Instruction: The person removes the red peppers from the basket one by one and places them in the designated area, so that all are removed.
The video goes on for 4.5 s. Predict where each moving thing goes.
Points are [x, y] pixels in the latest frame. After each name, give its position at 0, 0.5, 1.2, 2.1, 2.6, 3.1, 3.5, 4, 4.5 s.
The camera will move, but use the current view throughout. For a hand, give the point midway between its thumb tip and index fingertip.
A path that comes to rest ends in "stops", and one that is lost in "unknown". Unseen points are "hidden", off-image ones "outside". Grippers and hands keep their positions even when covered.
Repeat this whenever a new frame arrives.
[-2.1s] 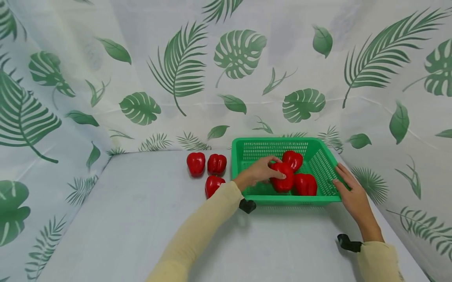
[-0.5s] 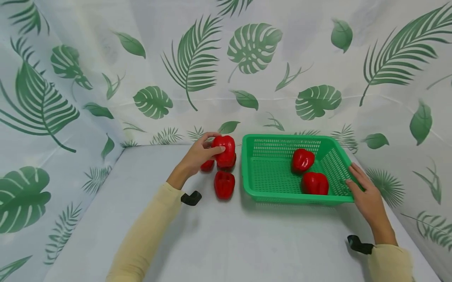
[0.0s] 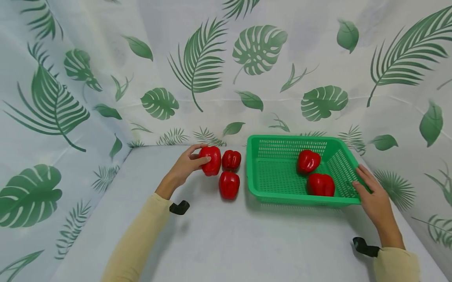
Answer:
red bell pepper: [210, 161] [204, 173] [206, 181] [209, 179] stops
left hand: [216, 152] [211, 165] [212, 173] [209, 155] [222, 138] [246, 136] [261, 135] [277, 136] [292, 140]

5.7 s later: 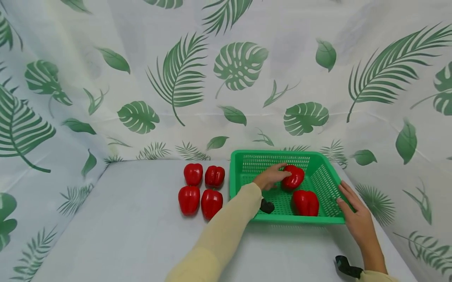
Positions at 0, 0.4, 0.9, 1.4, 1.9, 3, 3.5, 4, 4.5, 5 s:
red bell pepper: [292, 177] [292, 178] [293, 180] [284, 174] [279, 160] [196, 143] [170, 161] [170, 173] stops
left hand: [297, 168] [298, 172] [298, 174] [291, 167] [283, 153] [199, 137] [175, 156] [174, 168] [176, 168] [176, 145]

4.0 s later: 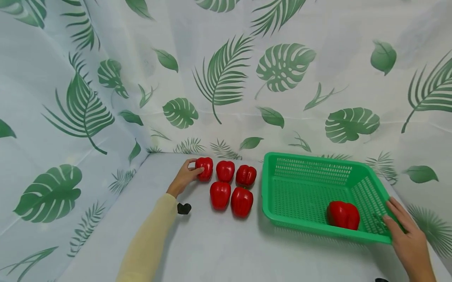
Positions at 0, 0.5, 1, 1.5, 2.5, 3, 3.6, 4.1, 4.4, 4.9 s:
red bell pepper: [343, 215] [343, 215] [343, 215] [343, 215] [343, 215] [343, 215] [343, 215] [345, 215] [346, 206] [310, 178]
left hand: [208, 164] [210, 164] [212, 141] [247, 132] [307, 140] [326, 156] [354, 190] [355, 209] [354, 196] [316, 167]

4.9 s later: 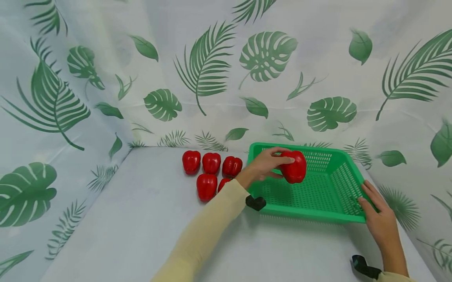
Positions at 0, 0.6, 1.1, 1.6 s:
red bell pepper: [294, 167] [236, 154] [196, 161] [183, 175]
left hand: [299, 156] [240, 144] [201, 149] [189, 164]

